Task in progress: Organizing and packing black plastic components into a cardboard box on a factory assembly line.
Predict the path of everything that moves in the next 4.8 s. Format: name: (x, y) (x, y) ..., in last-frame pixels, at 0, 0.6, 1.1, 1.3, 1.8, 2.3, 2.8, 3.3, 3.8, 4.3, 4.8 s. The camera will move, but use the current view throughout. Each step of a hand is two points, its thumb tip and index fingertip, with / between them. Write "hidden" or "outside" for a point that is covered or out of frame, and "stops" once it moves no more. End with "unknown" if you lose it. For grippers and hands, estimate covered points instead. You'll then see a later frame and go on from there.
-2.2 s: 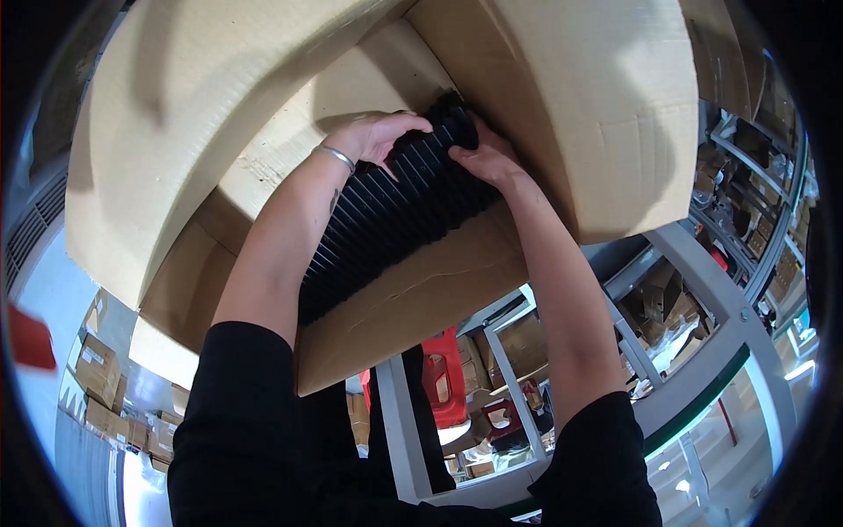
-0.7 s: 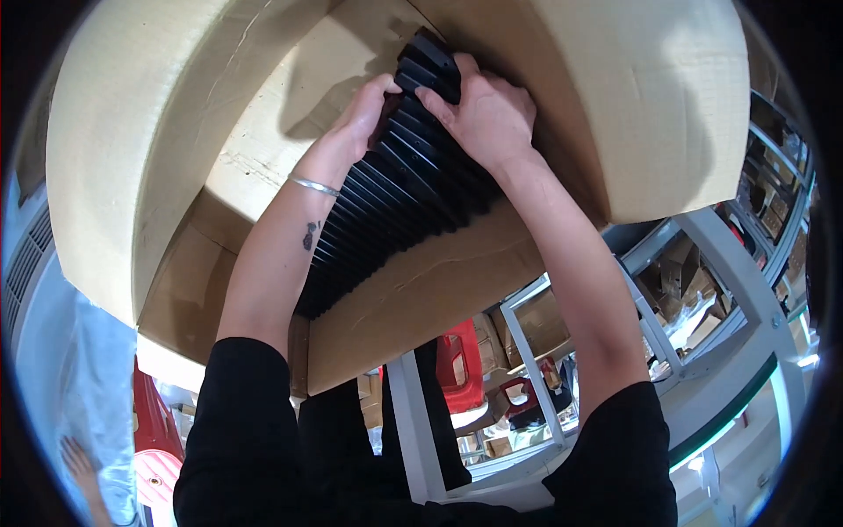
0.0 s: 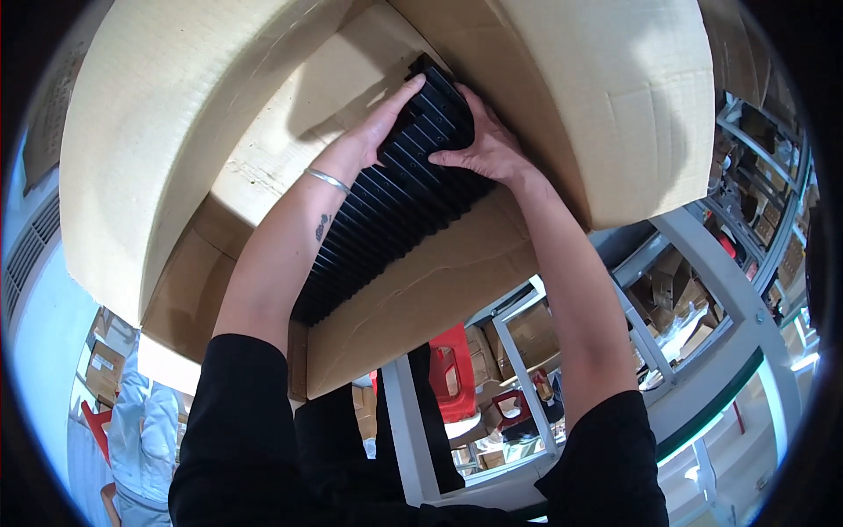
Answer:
stack of black plastic panels: (432, 138) (424, 127) (437, 125) (433, 130) (440, 140) (443, 151) (444, 156) (447, 156) (445, 150) (447, 153) (437, 134)
left hand: (423, 72)/(434, 97) (401, 92)/(389, 93) (392, 34)/(379, 93) (417, 39)/(389, 89) (387, 32)/(383, 76) (416, 60)/(396, 70) (432, 103)/(396, 109) (421, 112)/(424, 130) (427, 185)/(400, 149) (440, 180)/(408, 143) (422, 148)/(393, 131)
right hand: (432, 160)/(460, 83) (430, 124)/(452, 81) (470, 154)/(477, 112) (455, 131)/(470, 108) (486, 120)/(498, 127) (472, 123)/(490, 124) (477, 126)/(487, 133) (489, 124)/(496, 136) (449, 152)/(481, 106) (455, 149)/(482, 112) (445, 136)/(471, 102)

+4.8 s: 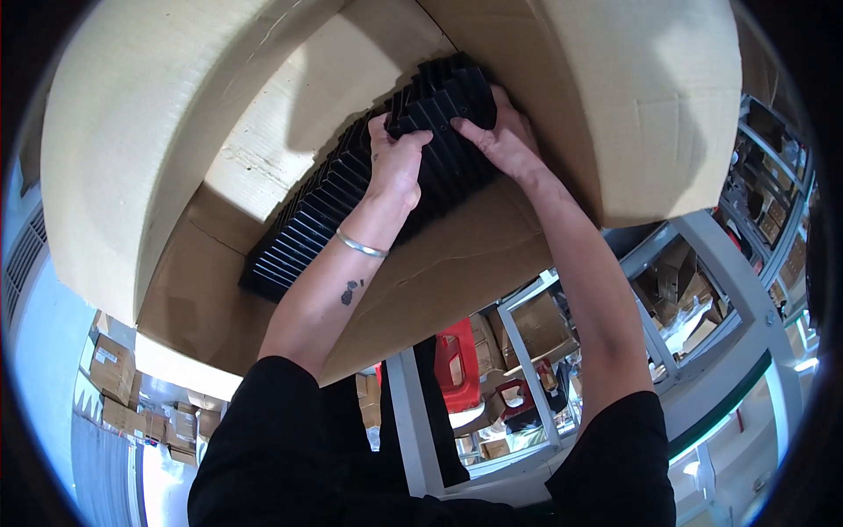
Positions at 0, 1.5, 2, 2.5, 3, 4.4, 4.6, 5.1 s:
stack of black plastic panels: (445, 119) (385, 78) (392, 85) (393, 86) (364, 82) (567, 491) (555, 489) (550, 504)
left hand: (429, 133)/(400, 116) (367, 92)/(355, 82) (381, 123)/(359, 90) (365, 101)/(366, 94) (344, 123)/(349, 115) (503, 480)/(534, 461) (499, 481)/(526, 463) (593, 519)/(595, 479)
right hand: (454, 121)/(481, 87) (395, 72)/(426, 35) (399, 77)/(429, 28) (399, 76)/(429, 30) (378, 76)/(409, 5) (541, 519)/outside (535, 513)/(567, 523) (536, 517)/(557, 525)

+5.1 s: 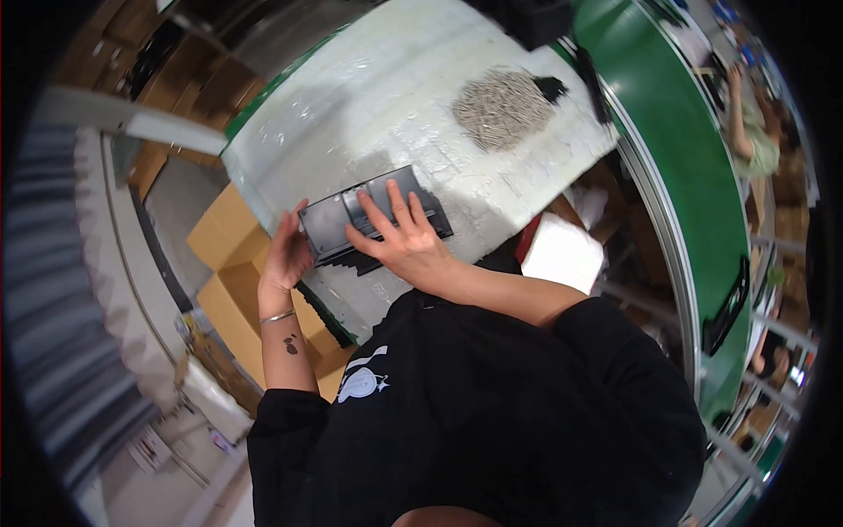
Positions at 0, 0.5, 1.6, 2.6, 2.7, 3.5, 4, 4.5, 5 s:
stack of black plastic panels: (369, 221) (374, 218) (382, 227) (444, 177) (443, 176) (433, 181) (383, 60) (412, 2) outside
left hand: (292, 215)/(312, 202) (339, 212)/(342, 196) (366, 263)/(362, 221) (472, 159)/(474, 131) (471, 162)/(473, 134) (471, 163)/(476, 139) (353, 87)/(372, 84) (384, 8)/(403, 10) outside/(413, 6)
right hand: (380, 237)/(356, 222) (383, 169)/(406, 147) (393, 216)/(405, 181) (414, 150)/(405, 159) (410, 155)/(406, 165) (409, 159)/(398, 147) (407, 33)/(404, 39) outside outside

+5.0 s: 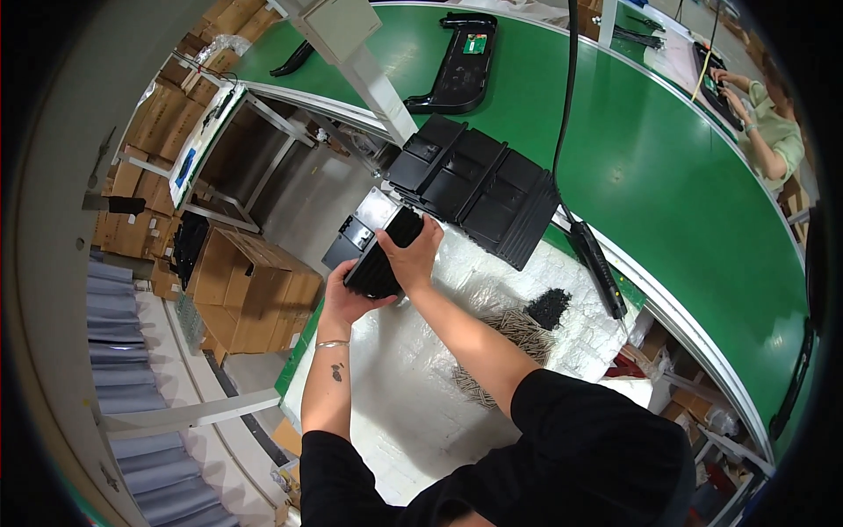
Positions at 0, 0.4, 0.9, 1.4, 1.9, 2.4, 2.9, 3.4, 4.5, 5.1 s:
stack of black plastic panels: (375, 245) (388, 239) (388, 239) (388, 230) stops
stack of black plastic panels: hidden hidden hidden hidden (377, 453) (377, 453) (383, 455) (399, 442) (398, 421) (379, 455)
left hand: (354, 261)/(379, 256) (363, 253)/(391, 250) (362, 246)/(386, 248) (352, 330)/(361, 319) (353, 518)/(355, 510) (374, 518)/(375, 512) (380, 470)/(383, 464) (376, 448)/(383, 445) (404, 447)/(400, 449) (388, 461)/(388, 460)
right hand: (379, 232)/(427, 214) (387, 266)/(407, 226) (408, 220)/(409, 192) (410, 292)/(404, 268) (354, 471)/(347, 461) (362, 452)/(362, 443) (373, 443)/(368, 437) (386, 431)/(387, 424) (390, 410)/(397, 404) (357, 446)/(354, 439)

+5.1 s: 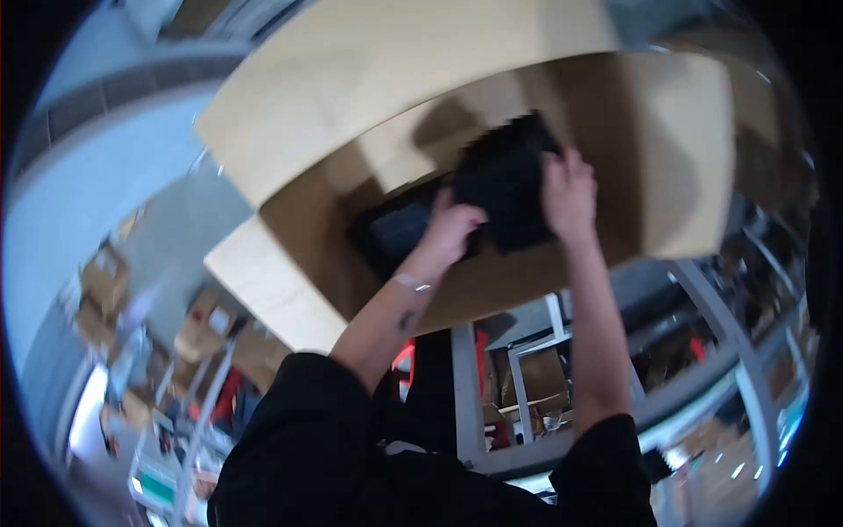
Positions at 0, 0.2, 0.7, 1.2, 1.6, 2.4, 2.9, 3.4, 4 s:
stack of black plastic panels: (508, 182) (557, 194) outside (625, 489) (629, 478) stops
left hand: (494, 213)/(485, 187) (482, 243)/(482, 186) (641, 519)/(664, 490) (630, 472)/(633, 461) (630, 460)/(630, 455) (644, 469)/(642, 451) (642, 484)/(638, 467) (645, 479)/(643, 444) (635, 480)/(637, 451)
right hand: (562, 167)/(570, 153) (644, 236)/(686, 204) outside (627, 511)/(639, 509) (629, 500)/(642, 498) (628, 487)/(640, 485) (625, 489)/(638, 487) (621, 478)/(621, 470) (612, 505)/(617, 505)

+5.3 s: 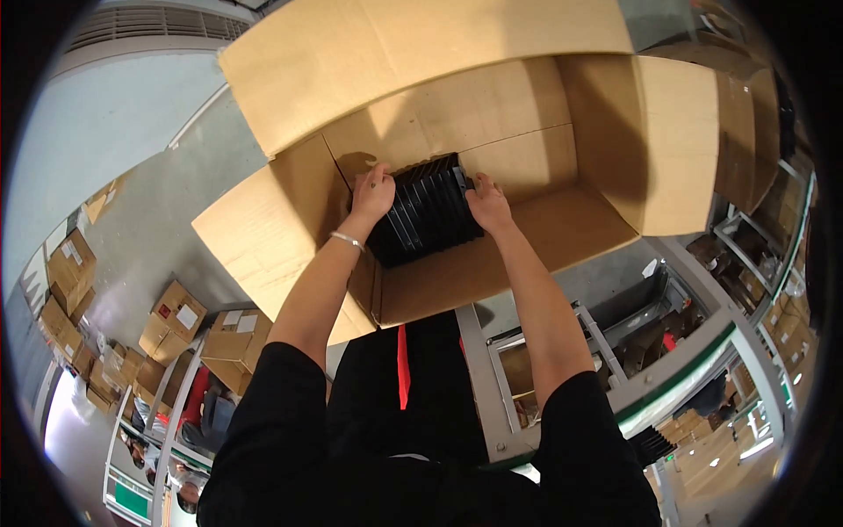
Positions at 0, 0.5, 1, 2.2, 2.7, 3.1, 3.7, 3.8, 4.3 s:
stack of black plastic panels: (432, 204) (431, 206) (449, 201) (455, 163) (713, 399) (674, 434) (656, 417) (657, 414) (652, 422)
left hand: (385, 177)/(386, 167) (416, 171)/(408, 173) (429, 205)/(421, 191) (422, 189)/(423, 169) (669, 375)/(688, 346) (653, 420)/(663, 410) (642, 410)/(640, 403) (638, 405)/(629, 398) (690, 413)/(690, 395)
right hand: (467, 191)/(479, 175) (463, 183)/(468, 183) (457, 178)/(483, 163) (468, 185)/(518, 110) (689, 451)/(768, 426) (663, 451)/(706, 447) (648, 428)/(689, 424) (649, 428)/(689, 423) (651, 426)/(681, 424)

